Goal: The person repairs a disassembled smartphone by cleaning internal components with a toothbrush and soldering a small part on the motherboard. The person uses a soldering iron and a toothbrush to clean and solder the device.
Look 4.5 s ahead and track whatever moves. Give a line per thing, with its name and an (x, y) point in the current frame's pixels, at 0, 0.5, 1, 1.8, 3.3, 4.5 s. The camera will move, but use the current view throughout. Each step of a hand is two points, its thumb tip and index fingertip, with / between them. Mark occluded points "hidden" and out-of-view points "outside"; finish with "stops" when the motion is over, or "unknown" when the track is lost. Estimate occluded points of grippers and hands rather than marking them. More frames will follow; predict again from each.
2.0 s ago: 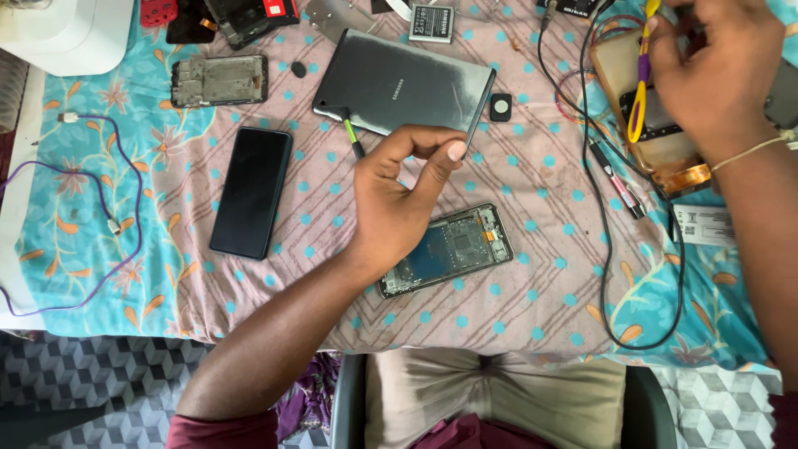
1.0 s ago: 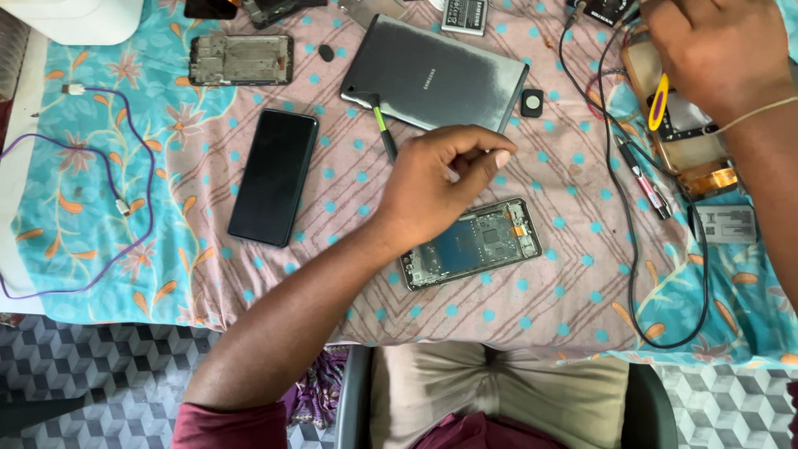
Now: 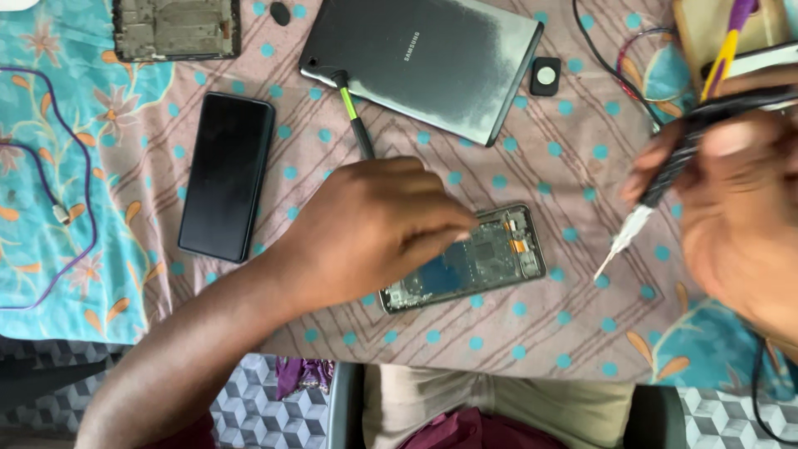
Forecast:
black taped soldering iron: (668, 171) (576, 184) (581, 198) (579, 199) (593, 233) (584, 224)
left hand: (455, 239)/(455, 228) (439, 277)/(457, 250) (439, 279)/(457, 248) (441, 232)/(451, 211) (438, 278)/(446, 251) (445, 271)/(460, 240)
right hand: (722, 122)/(694, 132) (578, 197)/(582, 152) (577, 199)/(576, 189) (572, 201)/(581, 187) (583, 246)/(573, 241) (572, 236)/(563, 234)

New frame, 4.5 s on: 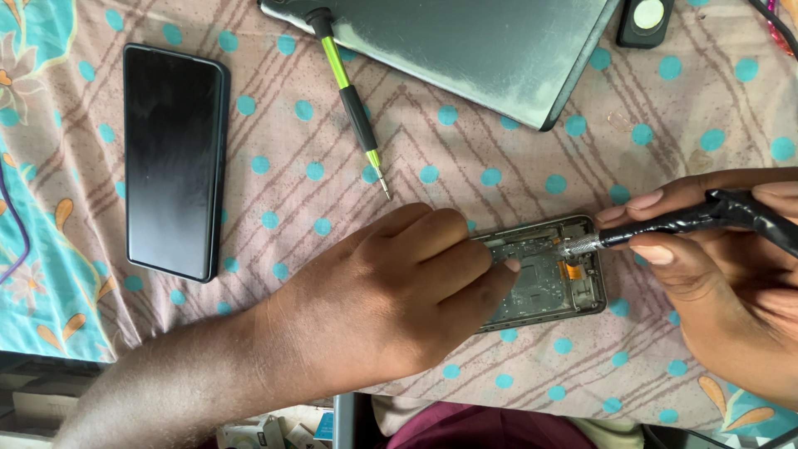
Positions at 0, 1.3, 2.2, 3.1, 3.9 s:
left hand: (484, 308)/(508, 271) (476, 296)/(490, 272) (471, 298)/(482, 275) (471, 290)/(475, 269) (473, 292)/(475, 272)
right hand: (647, 239)/(632, 230) (641, 241)/(635, 219) (642, 230)/(638, 214) (641, 232)/(633, 214) (641, 244)/(633, 223)

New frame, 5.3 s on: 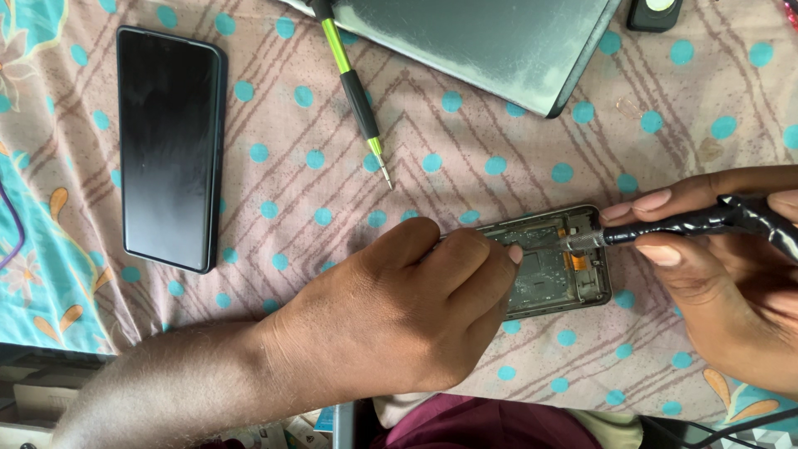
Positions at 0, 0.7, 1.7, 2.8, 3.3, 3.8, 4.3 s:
black taped soldering iron: (671, 224) (668, 223) (634, 383) (552, 347) (577, 328) (568, 324) (567, 326)
left hand: (481, 292)/(486, 268) (477, 293)/(484, 268) (455, 307)/(436, 307) (461, 328)/(442, 328) (463, 329)/(444, 329) (466, 320)/(446, 318) (467, 311)/(440, 319)
right hand: (643, 240)/(620, 228) (646, 240)/(625, 224) (588, 362)/(587, 372) (520, 411)/(546, 396) (558, 373)/(575, 380) (576, 409)/(574, 327) (553, 402)/(567, 322)

